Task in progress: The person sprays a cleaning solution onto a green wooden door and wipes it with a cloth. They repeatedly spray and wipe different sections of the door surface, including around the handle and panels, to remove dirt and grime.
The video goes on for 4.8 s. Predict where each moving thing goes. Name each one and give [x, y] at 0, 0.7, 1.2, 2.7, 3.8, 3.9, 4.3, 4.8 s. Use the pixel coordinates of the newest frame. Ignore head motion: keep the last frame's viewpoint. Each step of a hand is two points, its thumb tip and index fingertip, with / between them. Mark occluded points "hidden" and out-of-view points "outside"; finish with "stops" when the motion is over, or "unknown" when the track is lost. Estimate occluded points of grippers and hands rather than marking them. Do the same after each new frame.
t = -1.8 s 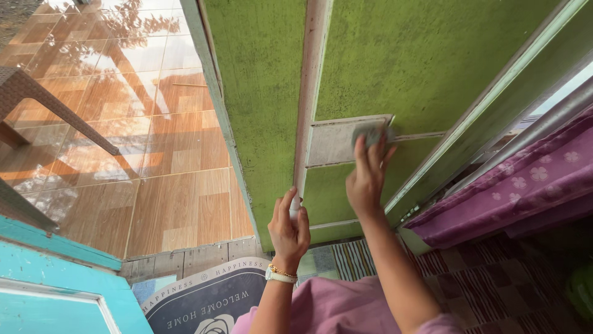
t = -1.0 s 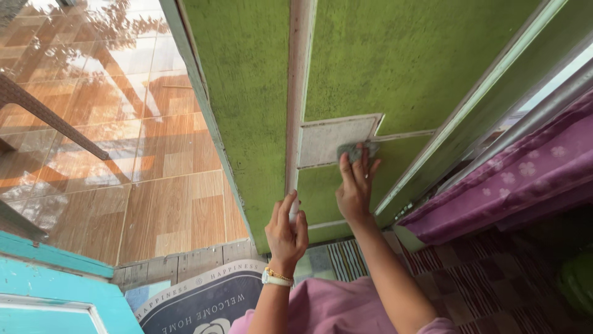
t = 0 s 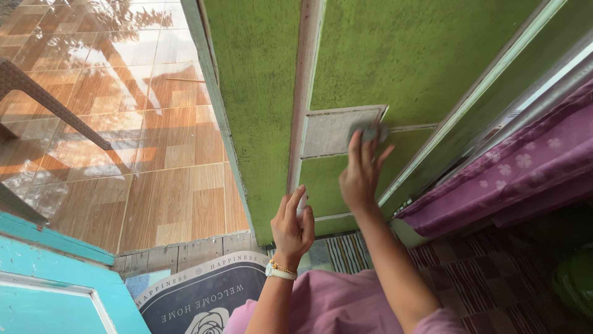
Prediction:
gray-green cleaning cloth: [368, 133] [366, 122] [354, 129] [330, 116] [322, 132] [325, 110] [313, 162] [318, 150]
small white spray bottle: [302, 204] [300, 207] [297, 205] [291, 203] [281, 206] [280, 202] [277, 204] [277, 206]
left hand: [307, 207]/[302, 186] [305, 207]/[300, 187] [301, 207]/[296, 186] [296, 207]/[289, 185] [286, 205]/[277, 185] stops
right hand: [354, 158]/[359, 130] [349, 155]/[351, 127] [343, 157]/[340, 132] [321, 153]/[318, 121] [308, 158]/[307, 129] [312, 148]/[309, 114] [305, 185]/[302, 157] [309, 175]/[304, 147]

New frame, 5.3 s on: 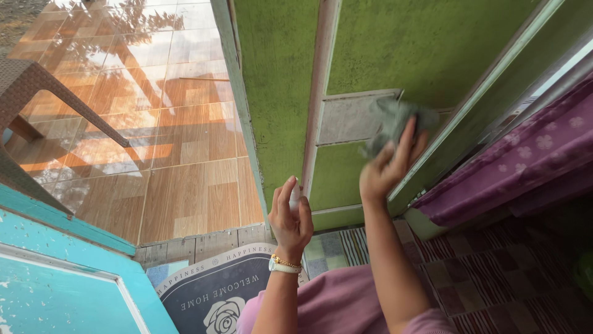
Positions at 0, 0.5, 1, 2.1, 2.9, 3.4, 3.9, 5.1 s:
gray-green cleaning cloth: [396, 123] [373, 159] [403, 127] [374, 156] [343, 158] [364, 181] [349, 193] [442, 127]
small white spray bottle: [296, 196] [295, 198] [302, 196] [307, 201] [297, 203] [334, 204] [337, 200] [325, 201]
left hand: [300, 198]/[292, 178] [300, 200]/[293, 180] [308, 199]/[300, 179] [312, 203]/[306, 182] [303, 202]/[295, 182] [339, 210]/[337, 186] [340, 207]/[340, 185] [330, 204]/[326, 185]
right hand: [388, 145]/[404, 124] [386, 169]/[390, 150] [387, 144]/[399, 125] [362, 164]/[377, 144] [346, 183]/[341, 156] [383, 181]/[371, 167] [368, 189]/[353, 180] [417, 156]/[430, 128]

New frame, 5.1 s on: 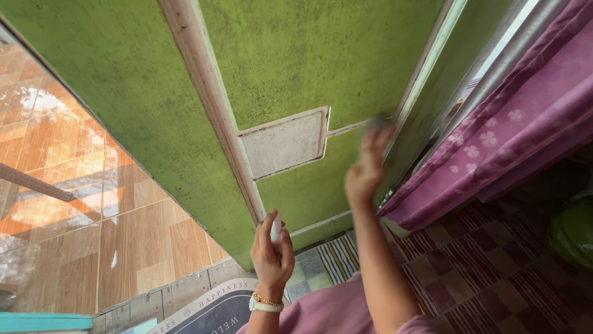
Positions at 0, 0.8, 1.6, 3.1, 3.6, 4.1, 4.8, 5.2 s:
gray-green cleaning cloth: [379, 126] [360, 136] [345, 150] [355, 148] [308, 163] [318, 150] [357, 150] [353, 169]
small white spray bottle: [276, 229] [281, 229] [282, 230] [270, 231] [273, 229] [272, 232] [285, 230] [290, 228]
left hand: [281, 230]/[273, 211] [286, 232]/[279, 212] [287, 231]/[282, 211] [283, 229]/[265, 211] [284, 228]/[268, 210] [283, 229]/[268, 211] [295, 229]/[283, 211] [301, 226]/[288, 208]
right hand: [363, 159]/[368, 130] [356, 165]/[355, 137] [346, 173]/[340, 151] [349, 173]/[347, 148] [332, 182]/[312, 163] [327, 172]/[309, 157] [352, 180]/[351, 156] [348, 187]/[349, 163]

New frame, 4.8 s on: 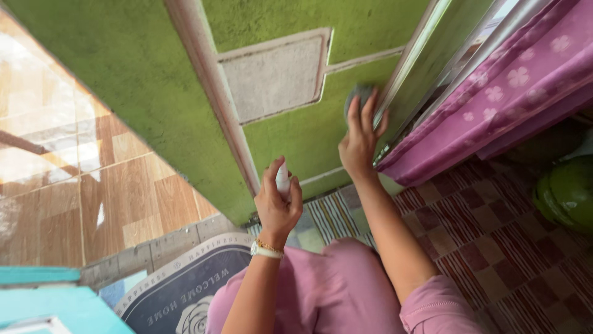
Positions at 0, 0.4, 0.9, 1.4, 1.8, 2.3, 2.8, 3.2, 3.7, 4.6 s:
gray-green cleaning cloth: [360, 98] [356, 120] [365, 113] [358, 123] [358, 122] [349, 118] [336, 115] [333, 80] [315, 104] [304, 135]
small white spray bottle: [283, 180] [288, 178] [288, 177] [284, 175] [278, 175] [278, 174] [275, 175] [272, 171] [267, 173] [251, 173]
left hand: [293, 179]/[280, 160] [299, 177]/[286, 157] [299, 176]/[287, 156] [294, 174]/[282, 154] [290, 172]/[275, 152] [290, 172]/[276, 153] [287, 172]/[273, 152] [284, 170]/[269, 150] [279, 170]/[262, 150] [265, 169]/[243, 150]
right hand: [353, 132]/[354, 104] [349, 140]/[352, 112] [355, 136]/[364, 105] [352, 143]/[357, 114] [352, 139]/[354, 114] [345, 138]/[344, 115] [336, 132]/[330, 114] [337, 118]/[326, 94] [327, 131]/[311, 116] [322, 149]/[301, 137]

